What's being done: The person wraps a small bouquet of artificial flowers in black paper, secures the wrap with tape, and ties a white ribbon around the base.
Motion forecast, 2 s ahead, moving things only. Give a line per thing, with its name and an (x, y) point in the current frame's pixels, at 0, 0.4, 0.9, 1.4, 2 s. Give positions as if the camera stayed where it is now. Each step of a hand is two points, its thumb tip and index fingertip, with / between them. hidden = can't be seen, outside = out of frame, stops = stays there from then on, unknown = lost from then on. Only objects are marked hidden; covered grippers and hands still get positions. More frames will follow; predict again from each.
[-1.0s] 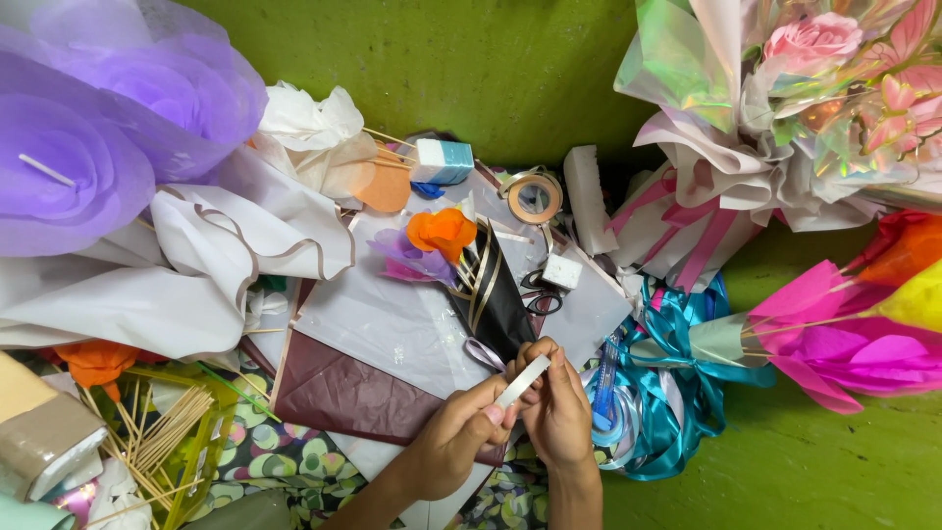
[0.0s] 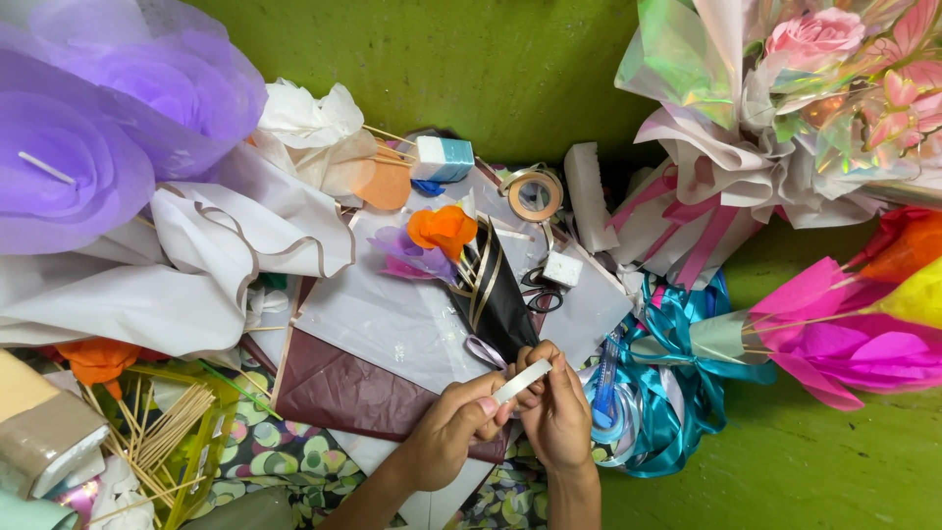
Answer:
white tape roll: (521, 381) (522, 388) (515, 366) (514, 374) (555, 351)
left hand: (490, 399)/(497, 426) (485, 388)/(503, 396) (475, 357)/(484, 339) (474, 360)/(478, 355) (476, 382)/(474, 386)
right hand: (556, 356)/(532, 378) (560, 385)/(540, 408) (504, 408)/(501, 400) (506, 425)/(500, 413) (537, 381)/(543, 383)

